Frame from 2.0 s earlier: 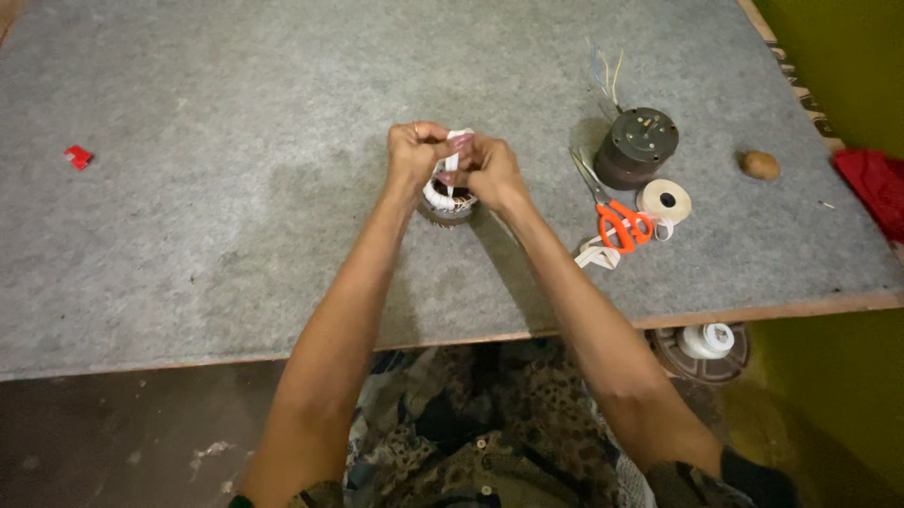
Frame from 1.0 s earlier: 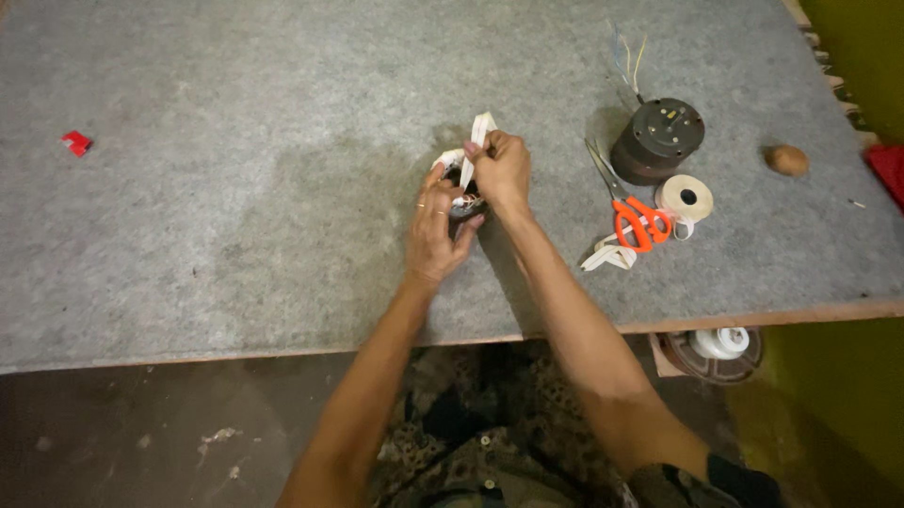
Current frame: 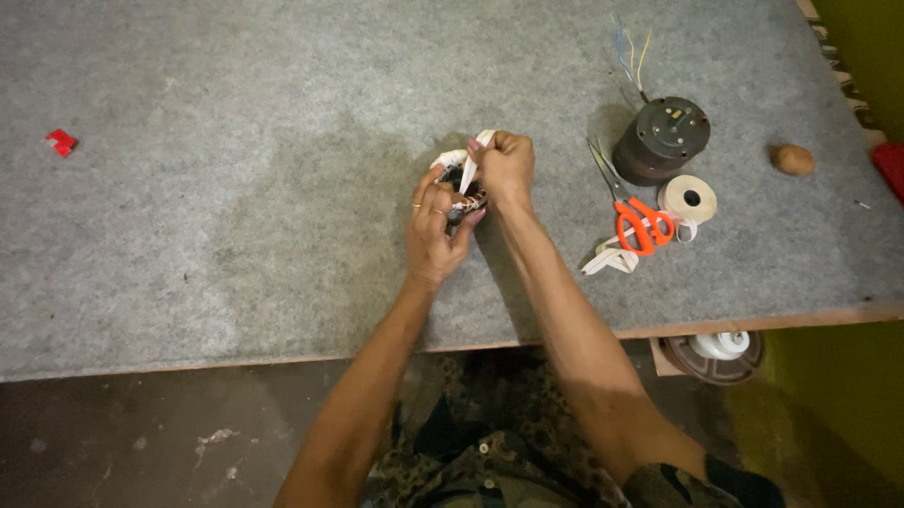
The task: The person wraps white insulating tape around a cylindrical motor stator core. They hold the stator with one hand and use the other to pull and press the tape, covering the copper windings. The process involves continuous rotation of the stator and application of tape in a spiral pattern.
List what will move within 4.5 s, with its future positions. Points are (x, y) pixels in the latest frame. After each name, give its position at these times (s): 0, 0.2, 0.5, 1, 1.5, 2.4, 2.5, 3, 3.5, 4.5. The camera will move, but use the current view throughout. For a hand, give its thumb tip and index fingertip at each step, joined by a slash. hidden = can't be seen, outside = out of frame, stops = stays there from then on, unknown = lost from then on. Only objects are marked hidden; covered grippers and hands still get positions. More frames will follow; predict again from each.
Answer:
motor stator with copper windings: (460, 186) (459, 188) (461, 187) (465, 207) (465, 207) (465, 195) stops
white insulating tape strip: (476, 152) (475, 153) (476, 154) (467, 156) (470, 153) (480, 199) (481, 198) (485, 204) stops
left hand: (481, 209)/(462, 198) (480, 208)/(461, 199) (479, 210)/(457, 192) (470, 188)/(461, 180) (471, 179)/(453, 178) (448, 157)/(445, 160) stops
right hand: (471, 140)/(474, 154) (473, 138)/(476, 154) (468, 143)/(476, 155) (477, 165)/(476, 166) (471, 129)/(471, 132) (551, 245)/(531, 233) (551, 210)/(541, 203) (516, 253)/(506, 241) (525, 226)/(533, 226) (504, 221)/(508, 223)

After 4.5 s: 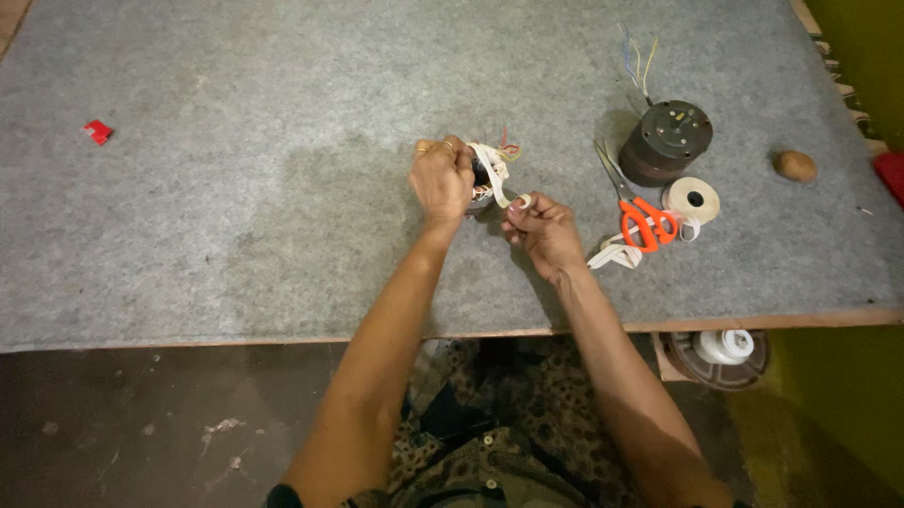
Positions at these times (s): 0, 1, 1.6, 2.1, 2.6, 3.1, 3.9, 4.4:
white insulating tape strip: (499, 192) (503, 189) (502, 188) (501, 189) (501, 192) (503, 184) (505, 169) (501, 168)
right hand: (513, 208)/(517, 209) (507, 220)/(515, 218) (506, 227)/(509, 225) (503, 226)/(508, 228) (508, 229)/(513, 227) (514, 221)/(520, 219) (514, 196)/(523, 198) (509, 191)/(519, 192)

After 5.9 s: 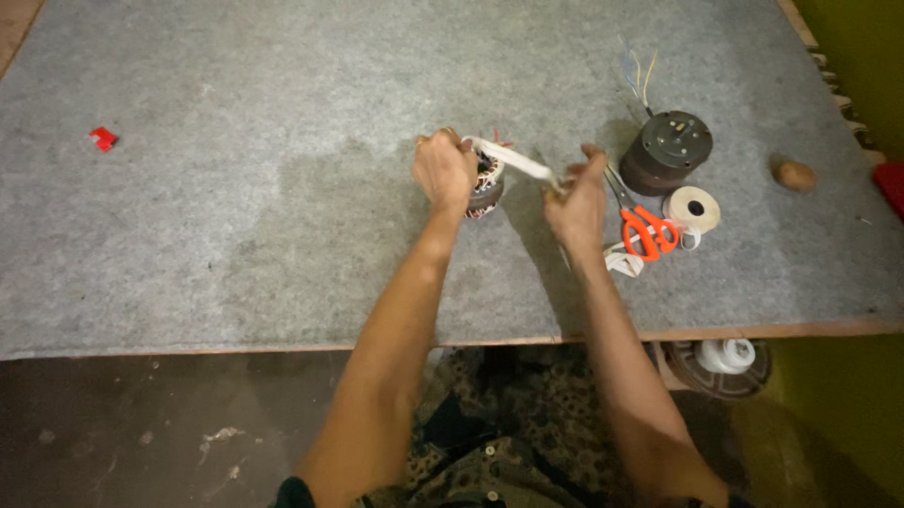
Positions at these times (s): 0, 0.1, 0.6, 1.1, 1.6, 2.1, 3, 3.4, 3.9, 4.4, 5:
white insulating tape strip: (518, 161) (507, 158) (487, 151) (490, 152) (489, 151) (511, 168) (514, 180) (526, 187) (513, 189) stops
right hand: (551, 187)/(585, 151) (538, 185)/(567, 145) (499, 188)/(494, 180) (501, 191)/(492, 176) (496, 196)/(497, 184) (540, 163)/(534, 149) (550, 204)/(549, 197) (523, 200)/(528, 196) (524, 211)/(541, 218) (520, 212)/(528, 209) (519, 213)/(531, 220)

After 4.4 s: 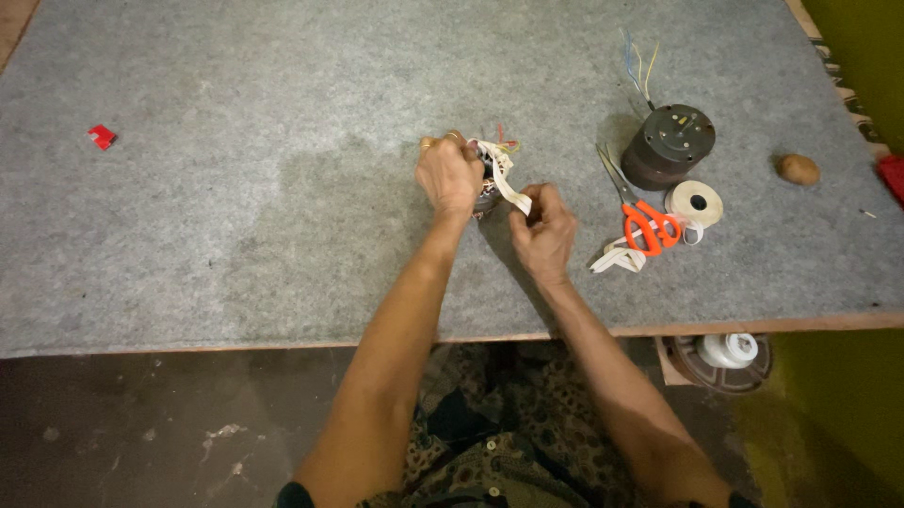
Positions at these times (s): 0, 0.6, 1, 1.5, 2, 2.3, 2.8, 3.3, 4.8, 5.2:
white insulating tape strip: (508, 189) (509, 188) (509, 189) (508, 189) (507, 185) (507, 183) (505, 178) (500, 178) (493, 181) (500, 207)
left hand: (470, 144)/(463, 148) (471, 144)/(464, 148) (472, 145)/(465, 150) (472, 145)/(466, 150) (472, 145)/(465, 150) (474, 144)/(467, 150) (476, 147)/(469, 152) (468, 151)/(467, 154) (478, 163)/(481, 162) (488, 200)/(489, 192)
right hand: (519, 209)/(527, 205) (517, 210)/(530, 216) (513, 213)/(523, 213) (514, 213)/(525, 214) (512, 216)/(521, 216) (511, 211)/(522, 221) (493, 201)/(508, 210) (486, 207)/(501, 206) (504, 213)/(506, 209) (500, 224)/(505, 217)

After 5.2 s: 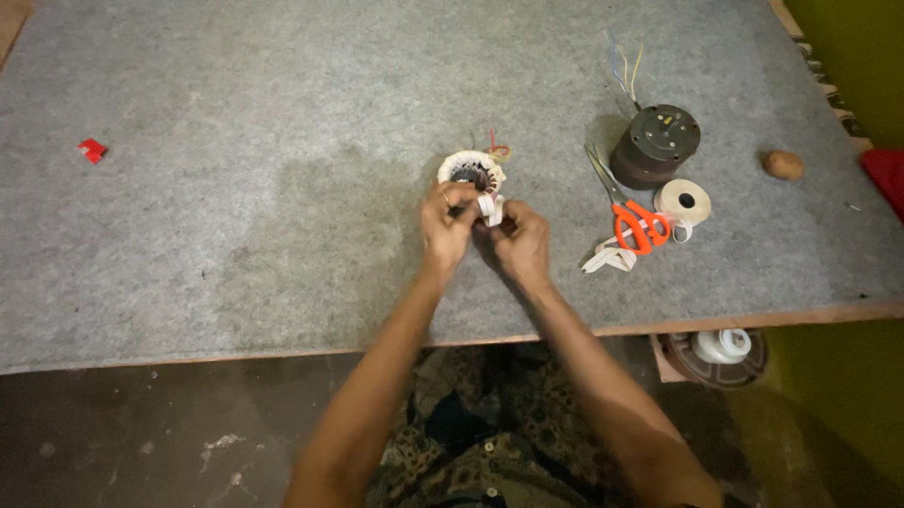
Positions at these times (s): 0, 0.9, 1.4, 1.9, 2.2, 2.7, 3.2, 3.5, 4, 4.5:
left hand: (478, 202)/(479, 194) (479, 215)/(479, 208) stops
right hand: (491, 226)/(495, 219) (481, 186)/(453, 190) (476, 192)/(460, 190) (474, 186)/(460, 176) (469, 166)/(463, 153) (466, 169)/(464, 159) (488, 179)/(469, 178) (488, 186)/(472, 182) (481, 189)/(477, 184) (482, 181)/(481, 175)

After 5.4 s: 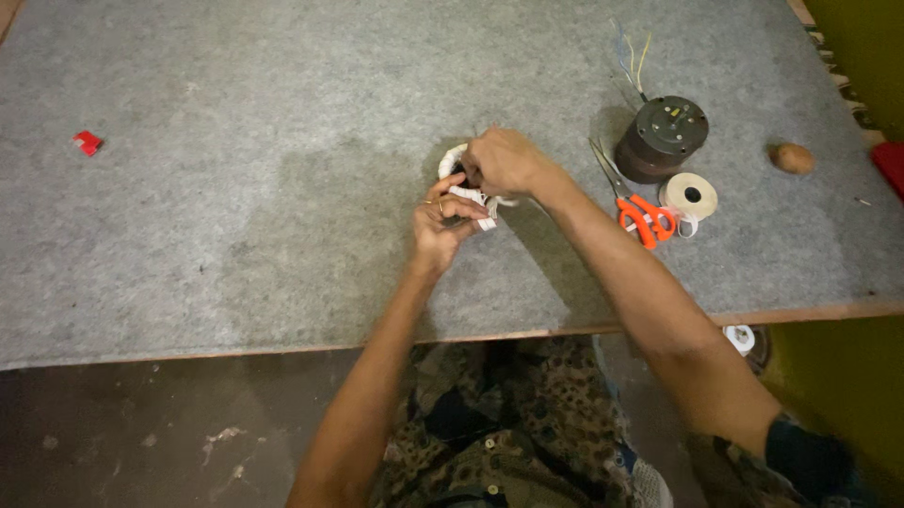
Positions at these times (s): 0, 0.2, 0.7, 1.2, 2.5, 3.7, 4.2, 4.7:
white insulating tape strip: (487, 214) (483, 217) (482, 219) (499, 214) (491, 258) (485, 242) stops
left hand: (484, 226)/(483, 216) (479, 229)/(477, 216) (476, 229)/(477, 218) (481, 226)/(481, 217) (494, 245)/(495, 234) (487, 226)/(490, 230) stops
right hand: (480, 182)/(480, 176) (482, 184)/(482, 178) (504, 181)/(498, 166) (526, 218)/(525, 209) (512, 231)/(488, 210) (502, 237)/(504, 228) stops

